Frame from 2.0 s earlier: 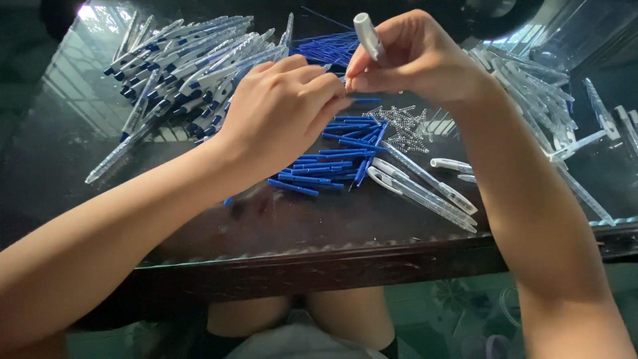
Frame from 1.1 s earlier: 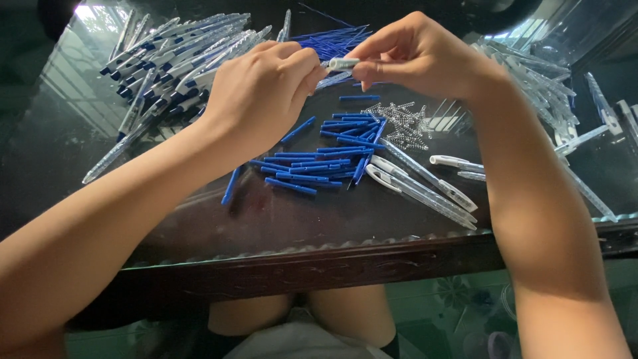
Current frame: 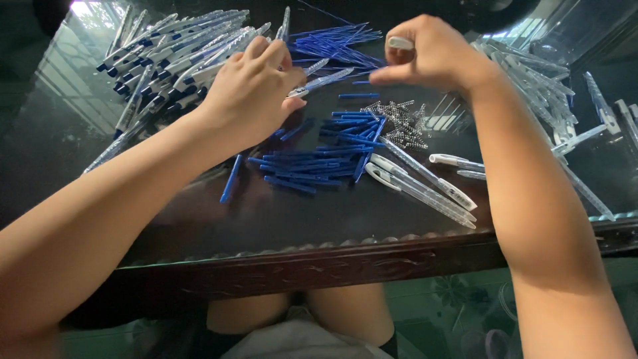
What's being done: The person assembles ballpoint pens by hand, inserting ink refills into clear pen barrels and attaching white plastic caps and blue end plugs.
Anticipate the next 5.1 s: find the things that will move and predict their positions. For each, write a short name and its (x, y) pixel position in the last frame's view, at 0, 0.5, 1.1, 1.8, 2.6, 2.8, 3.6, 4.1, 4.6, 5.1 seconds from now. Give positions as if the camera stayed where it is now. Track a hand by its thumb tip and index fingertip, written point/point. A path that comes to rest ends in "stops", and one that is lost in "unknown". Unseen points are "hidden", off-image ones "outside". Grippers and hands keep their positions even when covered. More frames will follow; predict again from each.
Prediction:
clear pen barrel with white clip: (407, 45) (406, 62) (391, 72) (390, 73) (392, 70) (388, 75) (401, 45) (412, 41) (385, 59) (347, 70)
blue plastic pen tube: (293, 132) (304, 119) (321, 105) (320, 96) (320, 94) (327, 98) (288, 66) (290, 67) (293, 74) hidden
thin blue ink refill: hidden (374, 83) (342, 100) (341, 97) (339, 93) (342, 97) (343, 50) (352, 49) (339, 67) (342, 70)
left hand: (300, 100)/(299, 82) (308, 127)/(299, 116) (318, 107)/(320, 90) (316, 96)/(321, 92) (315, 93)/(318, 95) (323, 98)/(329, 96) (318, 57)/(310, 74) (315, 59)/(313, 72) (321, 68)/(315, 82) (311, 52)/(315, 53)
right hand: (370, 83)/(399, 74) (384, 79)/(392, 86) (367, 102)/(354, 97) (364, 102)/(354, 98) (362, 99)/(356, 98) (361, 103)/(349, 101) (414, 48)/(379, 42) (415, 44)/(393, 36) (391, 66)/(370, 52) (330, 83)/(310, 67)

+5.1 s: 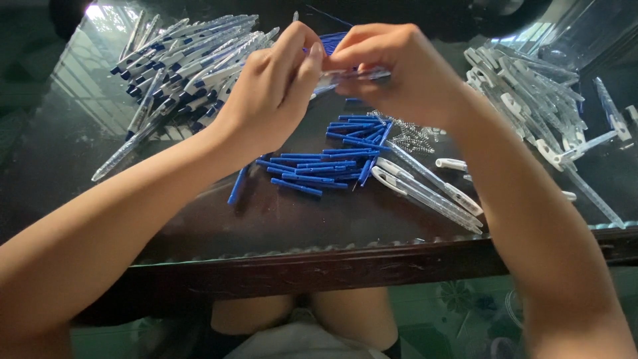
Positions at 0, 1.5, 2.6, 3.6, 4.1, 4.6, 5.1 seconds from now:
clear pen barrel with white clip: (354, 75) (365, 55) hidden hidden hidden hidden hidden
clear pen barrel with white clip: hidden hidden (485, 114) (439, 68) (399, 77) (383, 84) (376, 72)
thin blue ink refill: (349, 75) (377, 54) hidden hidden hidden hidden hidden
small metal spring: hidden hidden hidden (403, 92) (363, 96) (356, 82) hidden
left hand: (319, 57)/(323, 58) (317, 41)/(316, 99) (268, 58)/(236, 49) (330, 104)/(304, 105) (353, 106)/(349, 98) (350, 83)/(349, 83) (349, 65)/(341, 88)
right hand: (337, 88)/(318, 71) (348, 66)/(346, 52) (468, 97)/(475, 90) (413, 93)/(418, 96) (371, 107)/(357, 94) (360, 106)/(348, 108) (350, 85)/(327, 55)

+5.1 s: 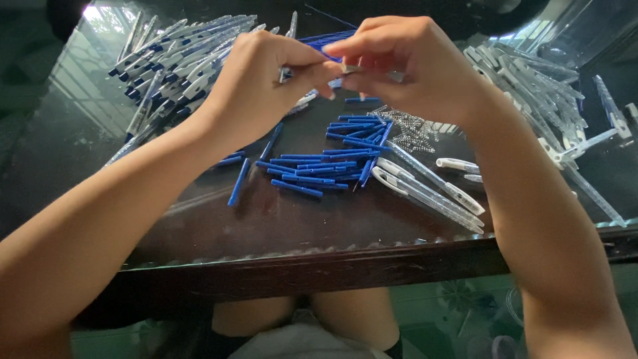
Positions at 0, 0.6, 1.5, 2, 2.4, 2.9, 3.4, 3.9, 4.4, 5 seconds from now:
clear pen barrel with white clip: (371, 73) (395, 63) (426, 52) (413, 59) (411, 59) (410, 40) (422, 55) (423, 53) (385, 69) (353, 64)
blue plastic pen tube: (271, 142) (271, 142) (309, 95) (317, 92) (321, 90) (306, 72) (288, 51) (288, 50) (298, 61) (308, 62)
thin blue ink refill: hidden hidden (353, 71) (345, 86) (343, 85) (341, 43) (348, 50) (346, 48) (340, 63) (361, 65)
left hand: (344, 66)/(336, 89) (285, 116)/(249, 116) (314, 99)/(312, 95) (315, 99)/(328, 84) (311, 90)/(329, 83) (303, 53)/(311, 67) (294, 48)/(305, 54) (295, 46)/(303, 53) (313, 64)/(319, 55) (324, 69)/(326, 17)
right hand: (345, 86)/(322, 56) (359, 52)/(370, 66) (392, 74)/(378, 71) (380, 83)/(365, 81) (377, 83)/(361, 81) (405, 55)/(359, 38) (403, 73)/(365, 56) (412, 70)/(363, 53) (363, 92)/(331, 52) (334, 79)/(321, 53)

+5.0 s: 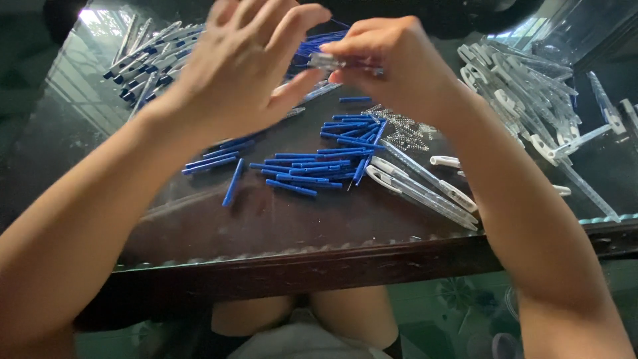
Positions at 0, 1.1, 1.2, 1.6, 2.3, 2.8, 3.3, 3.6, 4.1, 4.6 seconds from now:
clear pen barrel with white clip: (349, 64) (360, 45) (359, 47) (351, 52) hidden hidden hidden hidden hidden hidden
clear pen barrel with white clip: hidden hidden hidden hidden (485, 110) (419, 57) (400, 89) (400, 77) (388, 75) (399, 80)
thin blue ink refill: (357, 65) (366, 44) (365, 46) (358, 52) hidden hidden hidden hidden hidden hidden
small metal spring: hidden hidden hidden hidden hidden hidden hidden hidden (372, 93) (384, 102)
left hand: (320, 69)/(321, 17) (318, 53)/(295, 97) (319, 55)/(298, 100) (314, 52)/(310, 103) (208, 86)/(191, 63) (299, 83)/(274, 79) (307, 97)/(280, 96) (309, 100)/(283, 100) (334, 107)/(314, 103) (330, 113)/(309, 113)
right hand: (331, 79)/(317, 53) (333, 54)/(337, 40) (335, 54)/(335, 43) (337, 59)/(335, 49) (461, 101)/(472, 91) (415, 71)/(410, 54) (382, 104)/(395, 108) (385, 87)/(398, 103) (377, 96)/(369, 93) (383, 100)/(379, 95)

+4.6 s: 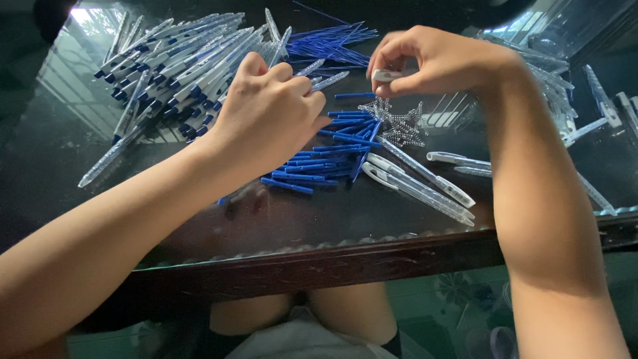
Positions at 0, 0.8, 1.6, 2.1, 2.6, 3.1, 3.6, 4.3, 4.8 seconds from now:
clear pen barrel with white clip: (395, 77) (388, 72) (371, 81) (373, 83) (363, 88) (365, 77) (365, 64) (383, 56) (409, 34)
blue plastic pen tube: hidden hidden hidden hidden hidden hidden hidden (201, 165) (242, 111)
small metal spring: (380, 100) (355, 95) (337, 65) (335, 71) hidden hidden hidden hidden hidden
left hand: (325, 111)/(304, 111) (353, 87)/(350, 95) (331, 62)/(331, 58) (339, 72)/(331, 74) (339, 88)/(317, 81) (335, 64)/(323, 67) (334, 67)/(336, 45) (216, 144)/(185, 147) (260, 100)/(239, 115)
right hand: (379, 98)/(375, 92) (367, 96)/(327, 64) (349, 106)/(340, 106) (341, 110)/(325, 105) (323, 115)/(307, 106) (328, 100)/(315, 94) (334, 86)/(334, 86) (367, 63)/(374, 62) (381, 52)/(371, 48)

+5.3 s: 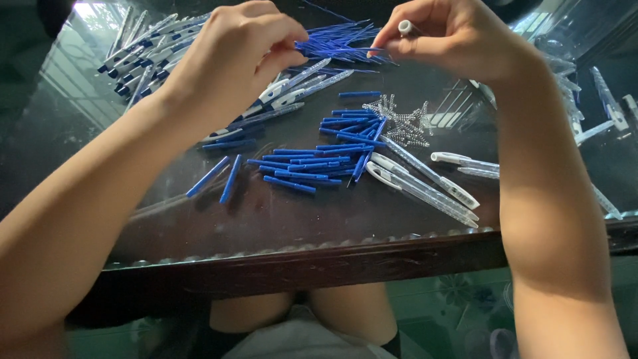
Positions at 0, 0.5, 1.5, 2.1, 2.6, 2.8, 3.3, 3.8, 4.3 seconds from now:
clear pen barrel with white clip: (413, 31) (412, 30) (404, 30) (405, 22) (375, 32) (364, 50) (380, 35) (378, 45) (348, 62)
blue plastic pen tube: (297, 46) (304, 53) (287, 34) (287, 28) (278, 15) (255, 36) (228, 7) (234, 12) (300, 61)
thin blue ink refill: (349, 50) (348, 49) (339, 50) (340, 43) (320, 32) (314, 52) (317, 21) (315, 28) (358, 63)
left hand: (300, 54)/(301, 41) (308, 54)/(311, 50) (272, 4)/outside (270, 1)/outside (268, 6)/outside (303, 39)/(281, 2) outside (285, 4)/outside (321, 68)/(339, 21)
right hand: (393, 53)/(377, 49) (389, 50)/(372, 49) (380, 50)/(365, 51) (383, 44)/(367, 44) (351, 49)/(337, 43) (331, 63)/(321, 57) (371, 46)/(342, 23) (355, 60)/(326, 28) (330, 72)/(314, 59)

